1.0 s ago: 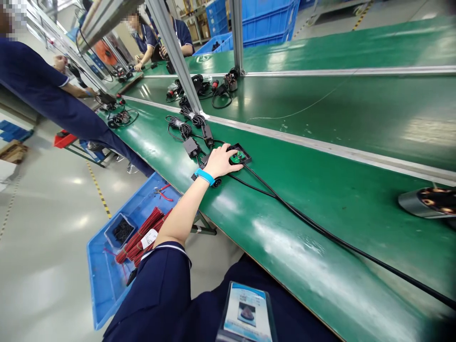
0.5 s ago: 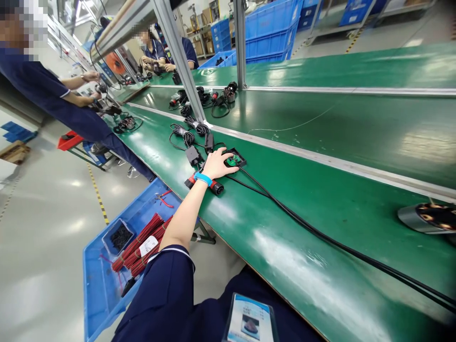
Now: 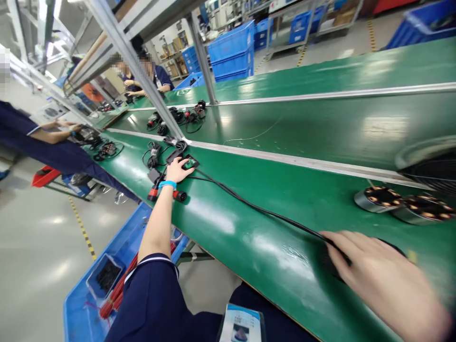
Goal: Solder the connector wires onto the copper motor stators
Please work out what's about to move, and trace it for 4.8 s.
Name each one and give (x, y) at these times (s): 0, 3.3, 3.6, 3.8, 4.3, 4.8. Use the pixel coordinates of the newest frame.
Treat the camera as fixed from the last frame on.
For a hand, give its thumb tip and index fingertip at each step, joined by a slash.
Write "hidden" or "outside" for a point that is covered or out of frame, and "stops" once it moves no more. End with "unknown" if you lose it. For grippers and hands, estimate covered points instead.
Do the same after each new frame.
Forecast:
round black motor housing with cable and wires: hidden (341, 217) (341, 217) (341, 217) (337, 218) (332, 200)
gray soldering iron: hidden outside outside outside outside (430, 218)
right hand: (330, 244)/(321, 239) outside outside/(427, 242) outside/(434, 235) (436, 223)/(417, 206) (411, 205)/(389, 188)

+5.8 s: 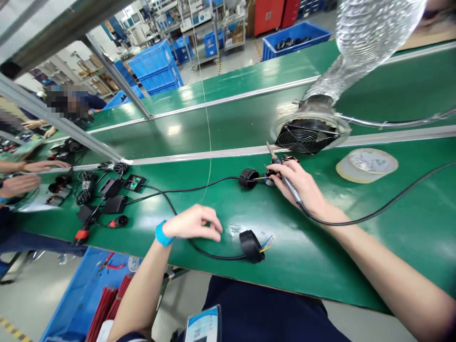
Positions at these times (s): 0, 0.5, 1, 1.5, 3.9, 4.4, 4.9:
round black motor housing with cable and wires: (249, 179) (250, 189) (247, 185) (243, 181) (252, 205) (247, 206) (244, 199)
round black motor housing with cable and wires: (251, 246) (253, 266) stops
copper-wound motor stator: (272, 175) (286, 193) (287, 193) (281, 191) hidden hidden (258, 190)
gray soldering iron: (287, 181) (317, 205) (310, 201) (304, 201) hidden hidden (276, 198)
left hand: (225, 230)/(222, 227) (254, 202)/(250, 185) (268, 187)/(264, 188) (243, 175)/(244, 178) (258, 202)/(256, 200) (254, 206)/(253, 202) (250, 191)/(252, 195)
right hand: (273, 176)/(267, 168) (285, 201)/(297, 186) (288, 198)/(293, 182) (281, 195)/(285, 181) unknown

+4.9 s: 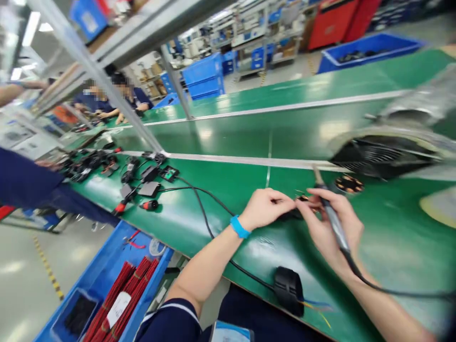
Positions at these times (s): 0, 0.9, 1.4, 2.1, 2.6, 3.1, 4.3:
round black motor housing with cable and wires: (286, 210) (279, 200) (280, 200) (280, 202) (280, 201) (281, 200) (275, 204)
copper-wound motor stator: (308, 204) (318, 205) (317, 205) (317, 205) (317, 205) (317, 205) (299, 204)
gray soldering iron: (333, 218) (352, 213) (384, 218) (375, 220) (384, 221) (371, 218) (311, 199)
left hand: (296, 203)/(296, 208) (289, 190)/(287, 192) (290, 190)/(289, 193) (290, 190)/(288, 193) (290, 189)/(288, 193) (291, 189)/(289, 194) (290, 195)/(287, 200)
right hand: (303, 200)/(310, 191) (326, 200)/(325, 186) (350, 195)/(326, 200) (341, 197)/(320, 203) (349, 198)/(328, 201) (336, 195)/(320, 196) (300, 194)/(290, 181)

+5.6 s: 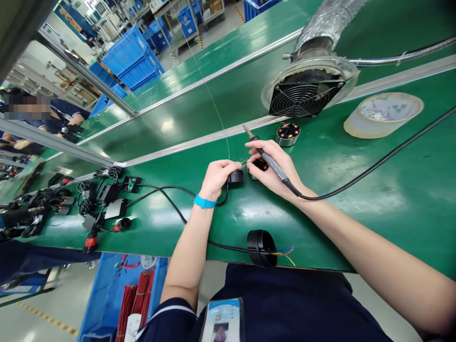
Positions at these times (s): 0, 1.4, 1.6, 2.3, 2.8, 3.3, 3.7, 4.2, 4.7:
gray soldering iron: (270, 162) (308, 173) (305, 173) (313, 170) (295, 168) (262, 166) (257, 164) (255, 166) (263, 161)
right hand: (252, 161)/(245, 147) (280, 159)/(264, 173) (278, 161)/(262, 173) (288, 155)/(268, 166) (274, 152)/(257, 159) (250, 162)/(239, 152) (248, 161)/(236, 152) (246, 165)/(238, 154) (250, 165)/(246, 148)

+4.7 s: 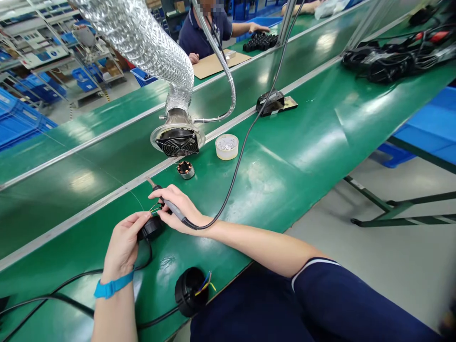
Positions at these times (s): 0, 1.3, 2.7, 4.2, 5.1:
round black motor housing with cable and wires: (150, 227) (148, 238) (149, 235) (148, 242) (148, 242)
copper-wound motor stator: (164, 205) (166, 215) (166, 215) (179, 209) (178, 212)
gray soldering iron: (170, 204) (196, 217) (197, 212) (189, 206) (190, 206)
left hand: (153, 214)/(151, 215) (155, 219)/(155, 224) (156, 218)/(156, 223) (169, 203)/(165, 207) (175, 214)/(166, 222)
right hand: (161, 212)/(148, 200) (172, 214)/(169, 223) (175, 206)/(172, 213) (174, 218)/(167, 198) (174, 219)/(168, 198)

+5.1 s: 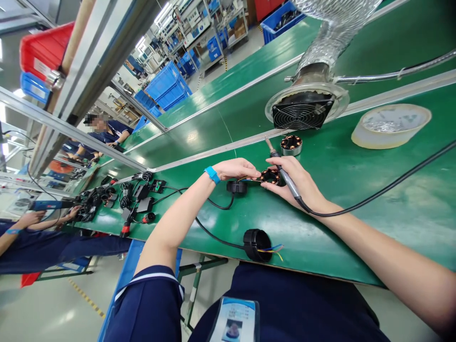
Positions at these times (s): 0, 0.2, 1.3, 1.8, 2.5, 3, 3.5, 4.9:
round black motor housing with cable and wires: (237, 187) (237, 187) (237, 187) (237, 187) (237, 187) (237, 187) (245, 189) (227, 168)
copper-wound motor stator: (271, 178) (271, 177) (270, 177) (271, 177) (264, 179) (264, 180) hidden (239, 156)
copper-wound motor stator: (291, 144) (291, 144) (291, 144) (291, 144) (291, 144) (291, 144) (291, 144) (286, 161)
gray soldering iron: (286, 178) (286, 177) (285, 176) (283, 176) (268, 183) (268, 183) (272, 183) (301, 161)
left hand: (268, 177)/(254, 181) (259, 181)/(250, 181) (257, 179)/(250, 185) (250, 182)/(246, 186) (256, 175)/(251, 180) (255, 172)/(250, 182) (255, 176)/(250, 182) (276, 259)/(268, 250)
right hand: (264, 182)/(266, 162) (263, 182)/(266, 162) (264, 182)/(265, 162) (267, 182)/(262, 165) (258, 181)/(248, 172) (258, 181)/(248, 172) (259, 176)/(251, 172) (286, 167)/(282, 158)

